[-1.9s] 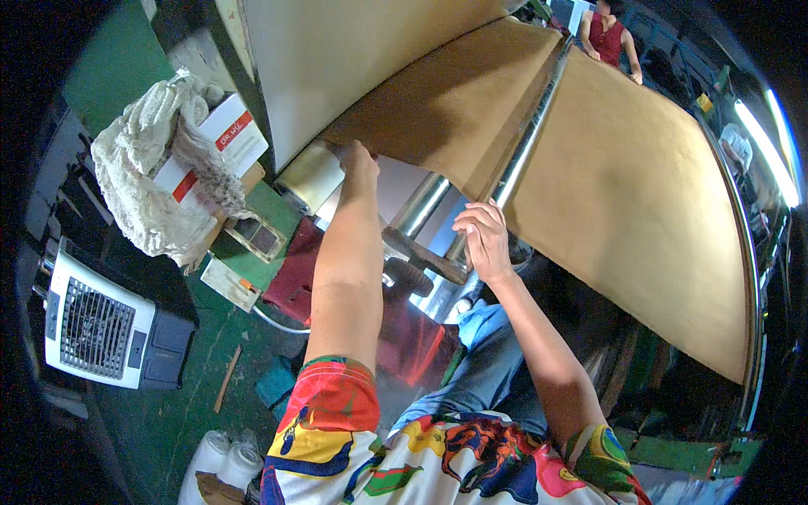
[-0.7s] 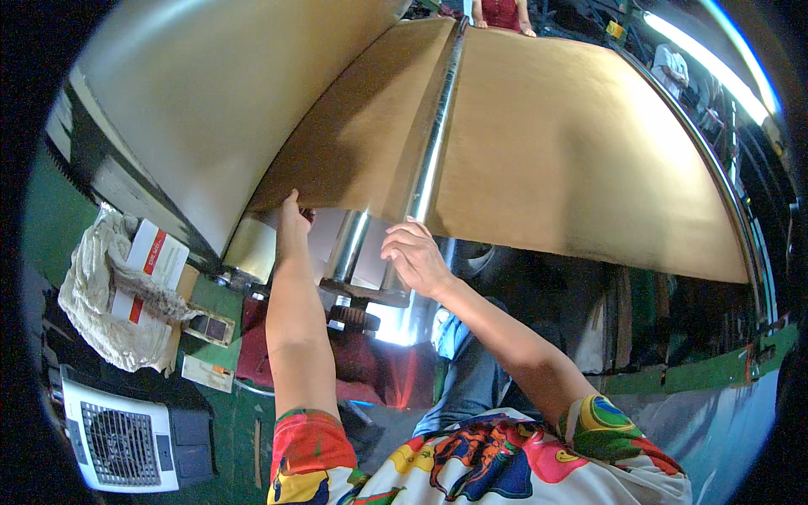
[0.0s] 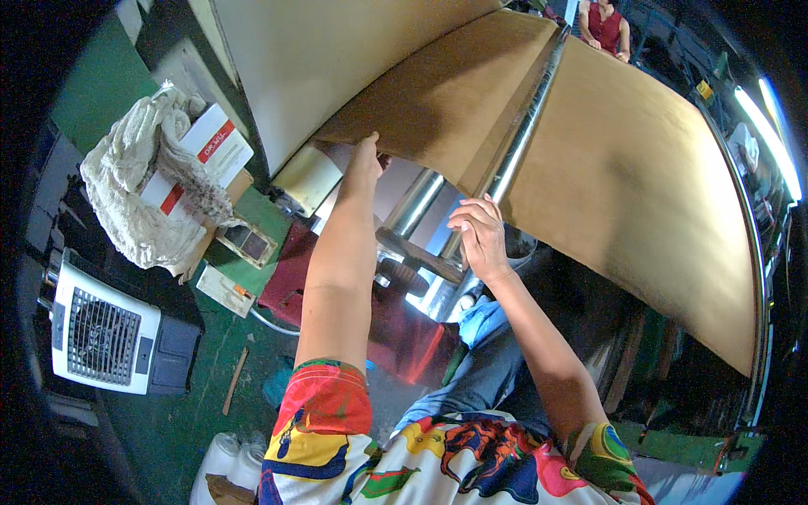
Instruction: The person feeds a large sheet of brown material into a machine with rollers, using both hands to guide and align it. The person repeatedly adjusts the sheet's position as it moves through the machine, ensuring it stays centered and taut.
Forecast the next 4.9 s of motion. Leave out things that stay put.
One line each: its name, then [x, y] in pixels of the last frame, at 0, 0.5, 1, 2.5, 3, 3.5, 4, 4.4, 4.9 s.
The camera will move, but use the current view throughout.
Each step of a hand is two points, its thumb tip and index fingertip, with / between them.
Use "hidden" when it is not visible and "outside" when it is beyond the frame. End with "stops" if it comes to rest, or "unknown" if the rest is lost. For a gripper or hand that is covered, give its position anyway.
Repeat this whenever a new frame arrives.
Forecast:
large brown sheet of material: [566, 149] [561, 144] [557, 145] [605, 148] [605, 147] [612, 138] [609, 137] [606, 136] [589, 141]
left hand: [375, 129]/[376, 137] [350, 132]/[355, 132] [360, 131]/[361, 134] [368, 130]/[369, 144] [352, 136]/[356, 143] [382, 131]/[386, 139] [362, 138]/[368, 143] [394, 133]/[393, 145] [369, 135]/[370, 139]

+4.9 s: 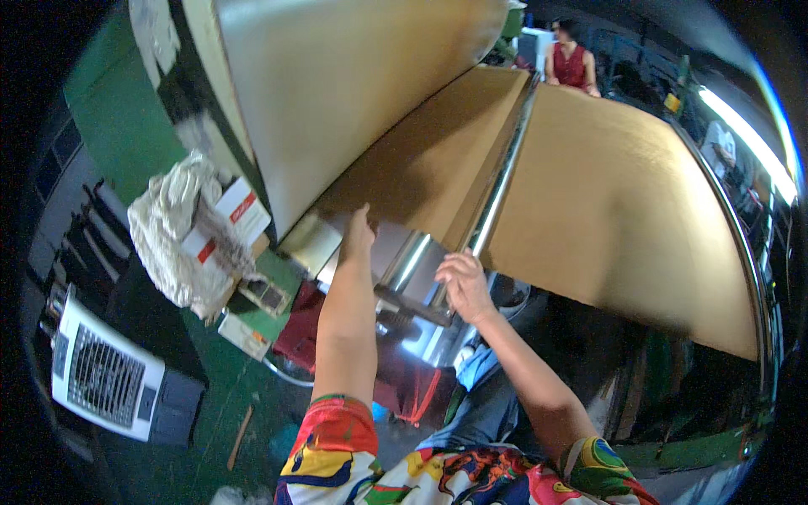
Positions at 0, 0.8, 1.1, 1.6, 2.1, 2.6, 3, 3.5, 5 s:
left hand: [360, 201]/[361, 205] [375, 197]/[377, 205] [361, 198]/[365, 205] [376, 198]/[377, 209] [363, 200]/[366, 207] [373, 198]/[375, 211] [357, 200]/[362, 208] [373, 198]/[374, 213] [389, 205]/[380, 220]

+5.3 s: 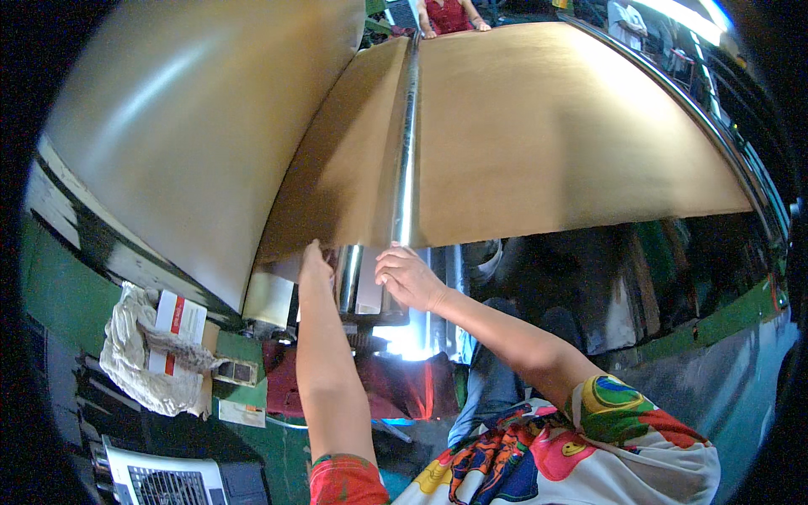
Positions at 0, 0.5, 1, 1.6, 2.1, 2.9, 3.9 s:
large brown sheet of material: [462, 136] [470, 134] [474, 138] [474, 129] [483, 122] [484, 114] [475, 152]
left hand: [325, 228]/[331, 238] [326, 231]/[332, 232] [334, 226]/[341, 230] [339, 219]/[349, 227] [330, 227]/[336, 229] [338, 224]/[341, 230] [336, 223]/[335, 225]

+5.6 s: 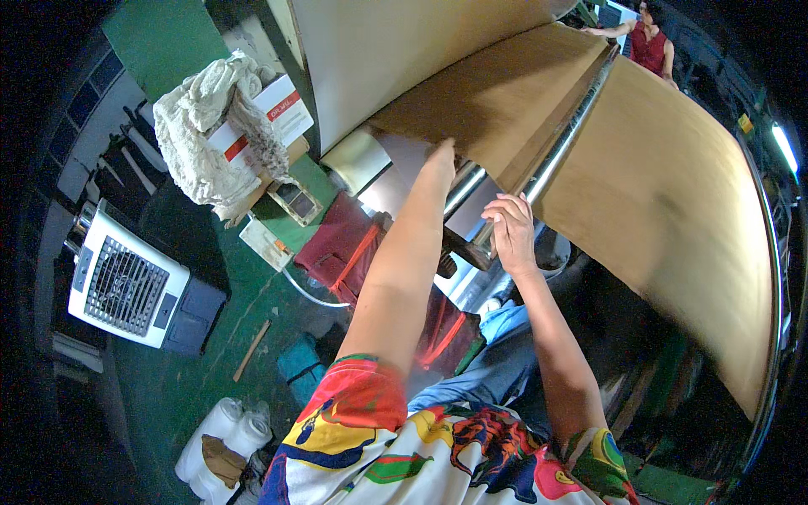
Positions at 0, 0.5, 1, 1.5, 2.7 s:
left hand: [462, 138]/[461, 140] [444, 137]/[446, 140] stops

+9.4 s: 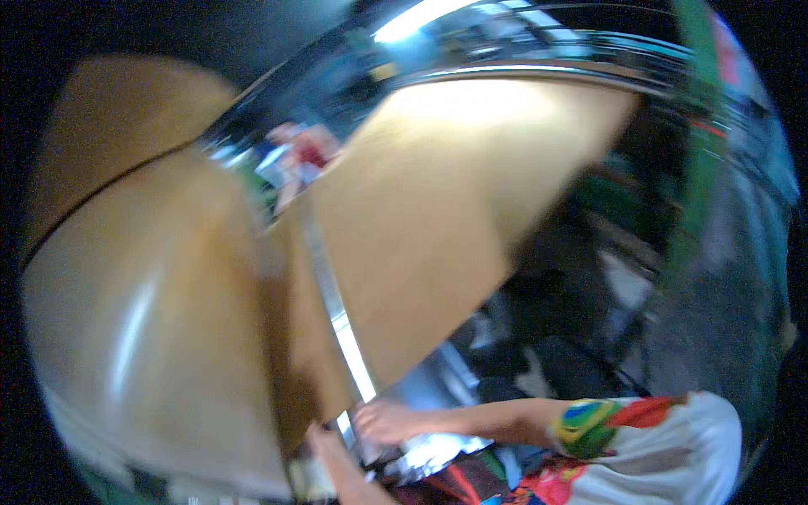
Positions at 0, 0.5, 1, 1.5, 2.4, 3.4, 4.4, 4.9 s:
large brown sheet of material: [398, 240] hidden hidden hidden [379, 293] [374, 304] [366, 299] [365, 295]

